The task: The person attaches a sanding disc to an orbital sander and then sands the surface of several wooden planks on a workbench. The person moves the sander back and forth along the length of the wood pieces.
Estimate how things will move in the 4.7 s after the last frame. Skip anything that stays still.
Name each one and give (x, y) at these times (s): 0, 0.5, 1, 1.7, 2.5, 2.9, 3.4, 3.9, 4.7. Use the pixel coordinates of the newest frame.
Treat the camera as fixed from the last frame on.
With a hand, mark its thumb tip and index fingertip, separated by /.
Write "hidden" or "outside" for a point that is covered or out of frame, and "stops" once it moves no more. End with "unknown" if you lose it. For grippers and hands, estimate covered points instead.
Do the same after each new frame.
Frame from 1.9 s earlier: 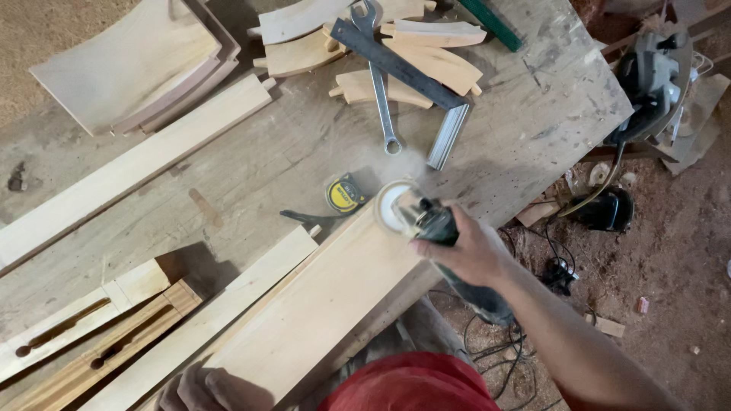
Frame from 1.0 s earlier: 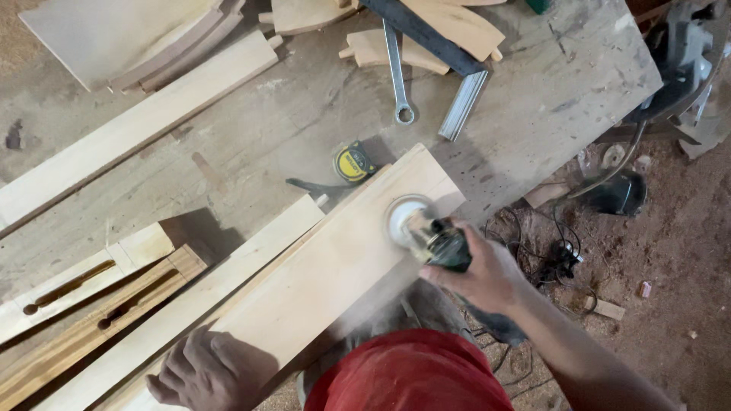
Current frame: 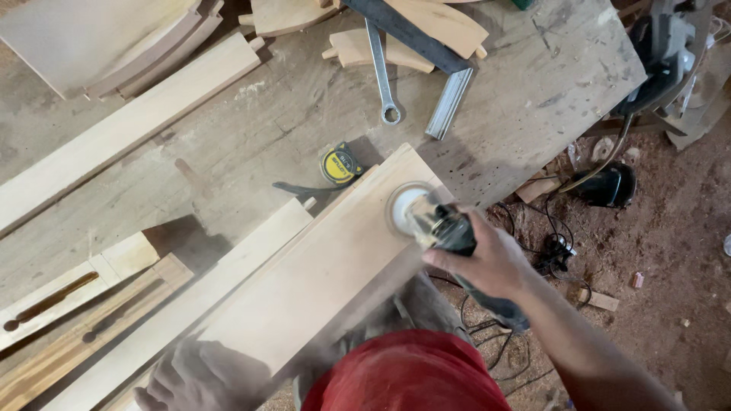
dark green angle grinder with sanding disc: (453, 236) (427, 253) (444, 244) (340, 321) (316, 342) (356, 310) (436, 260) (299, 350) (341, 306)
wide pale wooden plank: (280, 309) (281, 307) (283, 301) (250, 324) (251, 324) (263, 320) (263, 320) (251, 327) (258, 323)
left hand: (201, 344)/(203, 345) (206, 343)/(209, 346) (207, 349)/(202, 344) (174, 357)/(168, 338) (145, 393)/(122, 381) (149, 395)/(124, 385) (147, 396)/(124, 386) stops
right hand: (432, 260)/(450, 213) (405, 277)/(425, 220) (419, 262)/(441, 216) (319, 361)/(342, 289) (291, 385)/(317, 301) (336, 350)/(353, 283) (410, 248)/(436, 224) (281, 388)/(301, 311) (315, 338)/(337, 269)

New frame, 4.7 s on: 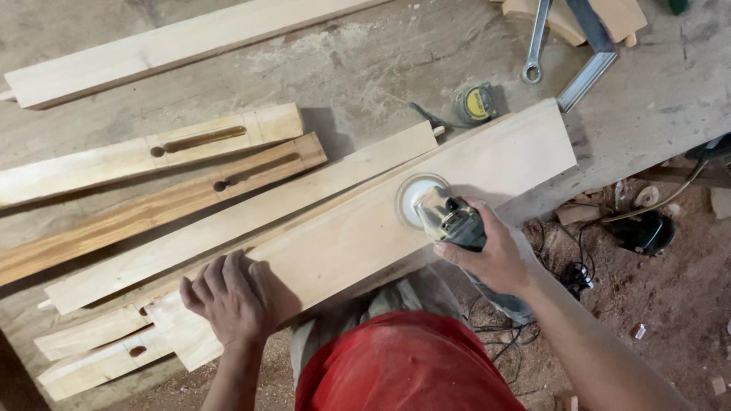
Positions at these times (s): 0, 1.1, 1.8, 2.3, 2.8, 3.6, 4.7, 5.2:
dark green angle grinder with sanding disc: (464, 231) (424, 237) (424, 223) (481, 207) (535, 192) (383, 246) (558, 179) (582, 177)
wide pale wooden plank: (360, 236) (357, 231) (353, 232) (355, 238) (350, 241) (334, 253) (363, 240) (365, 236)
right hand: (441, 249)/(459, 202) (406, 262)/(424, 214) (403, 249)/(424, 200) (459, 218)/(475, 180) (516, 184)/(536, 168) (368, 278)/(384, 211) (538, 173)/(550, 157) (567, 158)/(577, 155)

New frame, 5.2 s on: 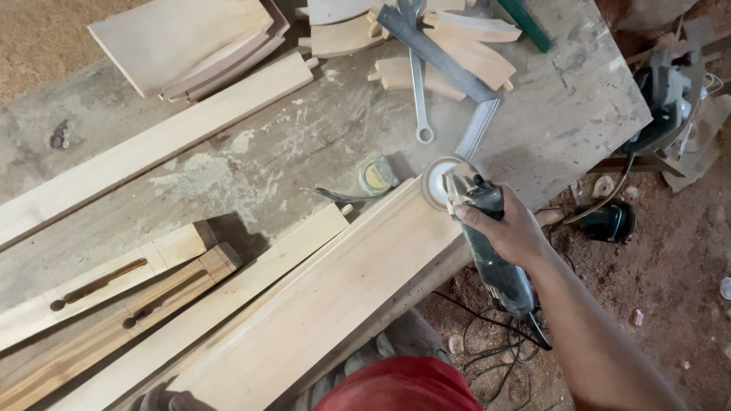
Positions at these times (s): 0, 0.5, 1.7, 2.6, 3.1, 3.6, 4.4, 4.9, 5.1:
dark green angle grinder with sanding disc: (484, 223) (491, 247) (306, 360) (574, 266) (550, 324) (541, 339) (540, 341) (564, 334) (525, 339)
wide pale wooden plank: (291, 328) (292, 323) (258, 321) (297, 319) (357, 285) (379, 270) outside (173, 366) (209, 369)
right hand: (461, 211)/(479, 198) (471, 244)/(485, 220) (285, 398)/(303, 320) (583, 229)/(585, 218) (565, 305)/(553, 299) (556, 327)/(545, 322) (564, 322)/(540, 314) (591, 317)/(574, 300) (539, 323)/(533, 297)

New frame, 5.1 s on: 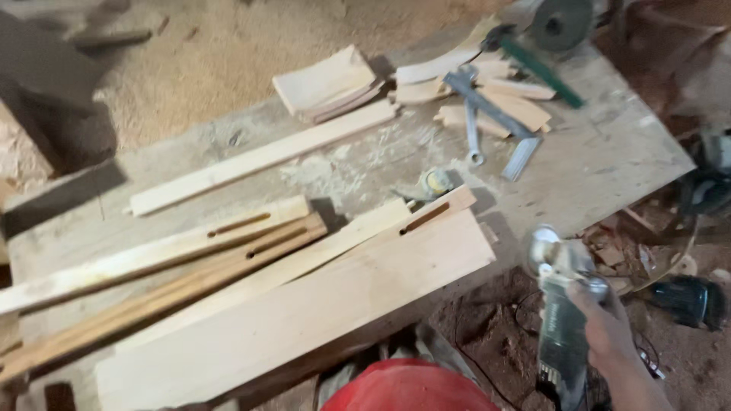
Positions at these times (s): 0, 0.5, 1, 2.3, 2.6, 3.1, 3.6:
dark green angle grinder with sanding disc: (564, 306) (472, 292) (466, 286) (394, 262) (368, 280) (402, 256) (429, 245)
wide pale wooden plank: (297, 323) (317, 299) (311, 300) (307, 306) (309, 311) stops
left hand: (204, 368)/(161, 362) (291, 371)/(266, 306) (297, 344)/(291, 278) (256, 312)/(235, 309) (261, 314)/(240, 310) stops
right hand: (572, 284)/(569, 273) (453, 304)/(470, 273) (444, 291)/(459, 261) (375, 277)/(388, 246) (351, 295)/(373, 258) (382, 269)/(400, 239) (413, 260)/(430, 228)

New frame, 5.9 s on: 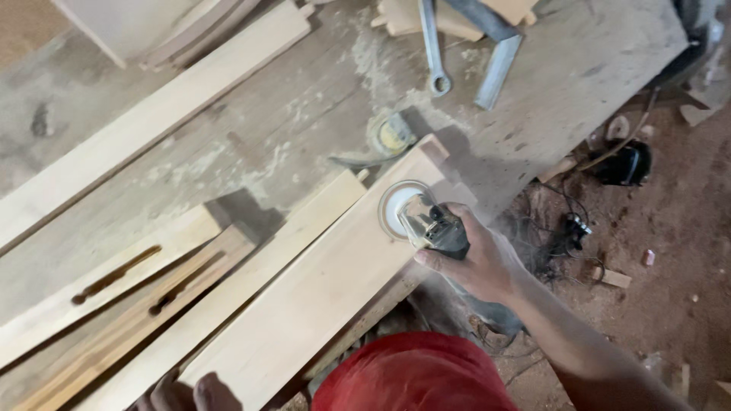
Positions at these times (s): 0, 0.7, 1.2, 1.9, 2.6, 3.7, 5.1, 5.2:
dark green angle grinder with sanding disc: (444, 234) (394, 283) (305, 353) (413, 254) (367, 299) (355, 297) (414, 246) (424, 231)
wide pale wooden plank: (280, 333) (277, 344) (258, 345) (282, 327) (269, 334) (260, 342) (273, 338) (268, 341)
left hand: (204, 378)/(171, 380) (202, 384)/(173, 377) (168, 400)/(166, 375) (185, 384)/(172, 375) (177, 387)/(168, 367) (176, 393)/(164, 374) (194, 380)/(172, 376) (190, 381)/(171, 377)
right hand: (420, 256)/(443, 209) (372, 319)/(391, 256) (283, 401)/(309, 315) (396, 286)/(418, 229) (344, 330)/(372, 270) (332, 333)/(352, 269) (394, 277)/(409, 220) (406, 256)/(423, 211)

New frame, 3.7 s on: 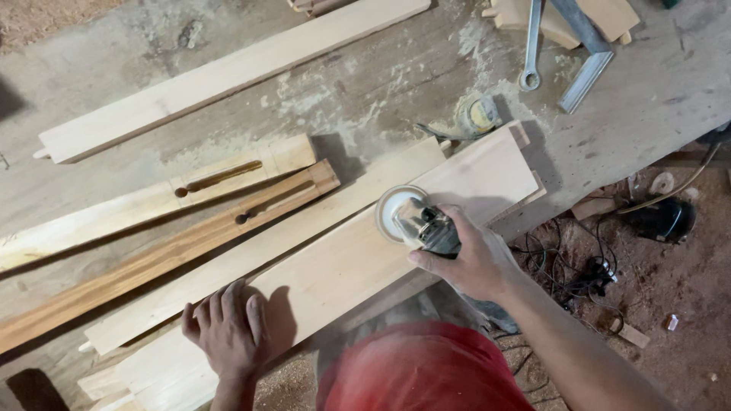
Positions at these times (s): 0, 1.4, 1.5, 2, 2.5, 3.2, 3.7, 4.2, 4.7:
dark green angle grinder with sanding disc: (437, 235) (493, 206) (502, 196) (522, 186) (524, 191) (402, 241) (331, 312) (419, 270) (489, 234)
wide pale wooden plank: (326, 274) (323, 285) (318, 287) (314, 293) (327, 277) (329, 270) (336, 254) (326, 270) (334, 268)
left hand: (251, 297)/(240, 281) (254, 300)/(232, 294) (250, 301)/(231, 295) (250, 304)/(232, 300) (261, 299)/(239, 289) (242, 298)/(222, 277) (229, 310)/(219, 282) (242, 296)/(226, 277) (251, 289)/(233, 277)
right hand: (415, 259)/(435, 214) (473, 227)/(489, 185) (487, 210)/(499, 183) (499, 198)/(519, 158) (503, 189)/(524, 165) (381, 269)/(407, 220) (312, 347)/(333, 275) (402, 298)/(420, 245) (468, 253)/(487, 213)

